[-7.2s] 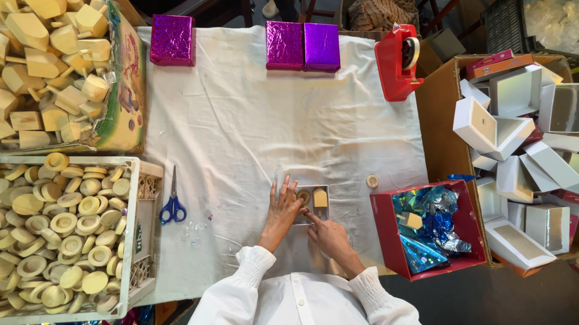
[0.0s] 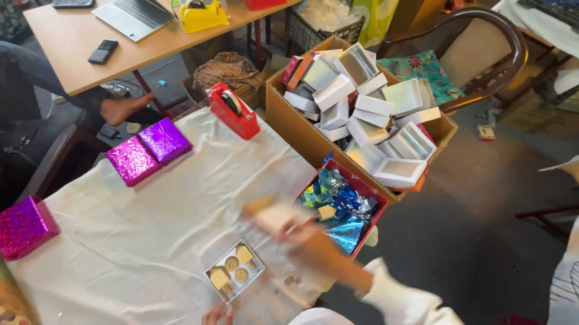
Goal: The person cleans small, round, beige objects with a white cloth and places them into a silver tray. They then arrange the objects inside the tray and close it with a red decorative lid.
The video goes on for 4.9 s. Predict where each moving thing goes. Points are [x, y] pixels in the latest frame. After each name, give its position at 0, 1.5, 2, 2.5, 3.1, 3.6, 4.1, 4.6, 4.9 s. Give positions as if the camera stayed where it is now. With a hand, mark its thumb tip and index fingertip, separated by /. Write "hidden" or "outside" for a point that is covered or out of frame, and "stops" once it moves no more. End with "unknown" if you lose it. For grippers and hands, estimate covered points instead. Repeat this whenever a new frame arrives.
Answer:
red and orange decorative lid: [274, 217] [239, 278] [240, 273] [240, 274] [231, 277] [232, 279] [238, 275] stops
white cloth: hidden [276, 263] [278, 265] [276, 268] [277, 264] [231, 262] [219, 280] [235, 278] [226, 296]
left hand: [233, 304]/[219, 295] [216, 294]/[210, 292] [217, 285]/[211, 284] [217, 285]/[211, 286] [243, 298]/[199, 284] [247, 297]/[201, 286] [244, 297]/[204, 284] [246, 295]/[204, 282] [237, 295]/[204, 283]
right hand: [291, 250]/[280, 244] [266, 265]/[265, 256] [266, 257]/[265, 249] [263, 257]/[261, 252] [276, 244]/[270, 244] [234, 276]/[231, 256] [223, 293]/[213, 269] [235, 284]/[227, 261] [231, 304]/[221, 279]

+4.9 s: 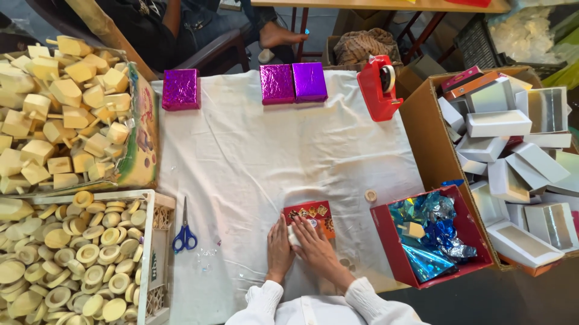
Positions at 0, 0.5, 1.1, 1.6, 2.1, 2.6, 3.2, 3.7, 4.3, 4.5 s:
white cloth: [295, 235] [287, 218] [289, 214] [309, 207] [315, 218] [300, 232] [295, 230] [292, 228] [304, 231] [318, 207]
left hand: [296, 241]/[280, 215] [301, 244]/[281, 216] [302, 245]/[281, 217] [306, 246]/[279, 216] [308, 246]/[280, 216] [299, 244]/[280, 217] [296, 243]/[280, 217] [298, 242]/[282, 217] [304, 247]/[281, 217] [307, 247]/[280, 217]
right hand: [295, 243]/[297, 219] [286, 221]/[293, 198] [286, 222]/[294, 200] [302, 218]/[310, 196] [309, 227]/[314, 204] [296, 242]/[302, 217] [295, 237]/[299, 213] [288, 237]/[293, 213] [301, 241]/[304, 217] [311, 217]/[317, 196]

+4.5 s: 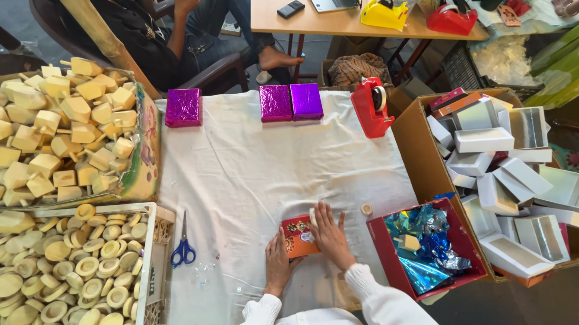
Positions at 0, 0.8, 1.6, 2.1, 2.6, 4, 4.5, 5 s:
white cloth: [316, 217] [306, 223] [299, 242] [286, 234] [298, 216] [311, 241] [299, 223] [323, 235]
right hand: [309, 227]/[314, 206] [300, 235]/[306, 213] [296, 252]/[301, 227] [284, 245]/[289, 221] [292, 228]/[298, 205] [308, 249]/[309, 227] [295, 232]/[301, 209] [326, 228]/[330, 217]

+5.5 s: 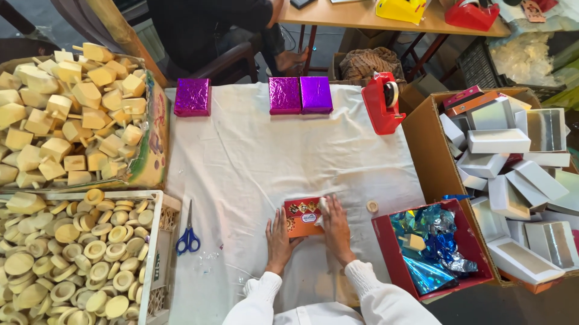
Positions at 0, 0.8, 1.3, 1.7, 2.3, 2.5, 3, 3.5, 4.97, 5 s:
white cloth: [323, 209] [291, 221] [297, 209] [318, 216] [308, 201] [311, 217] [307, 201] [311, 202] [294, 229] [297, 229]
right hand: [321, 214]/[326, 197] [291, 225]/[295, 204] [294, 216]/[300, 195] [314, 223]/[319, 202] [306, 205]/[313, 186] [307, 221]/[314, 201] [301, 207]/[309, 187] [307, 206]/[314, 187] [294, 230]/[298, 208] [297, 231]/[302, 209]

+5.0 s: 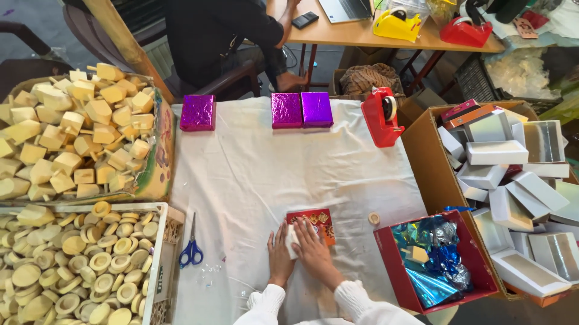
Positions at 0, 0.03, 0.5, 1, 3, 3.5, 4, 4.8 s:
white cloth: [293, 241] [297, 241] [290, 229] [304, 236] [245, 225] stops
right hand: [293, 242]/[297, 220] [297, 243]/[300, 221] [288, 234]/[293, 212] [304, 243]/[308, 223] [309, 238]/[317, 219] [307, 239]/[315, 219] [310, 244]/[318, 223] [506, 246]/[508, 241]

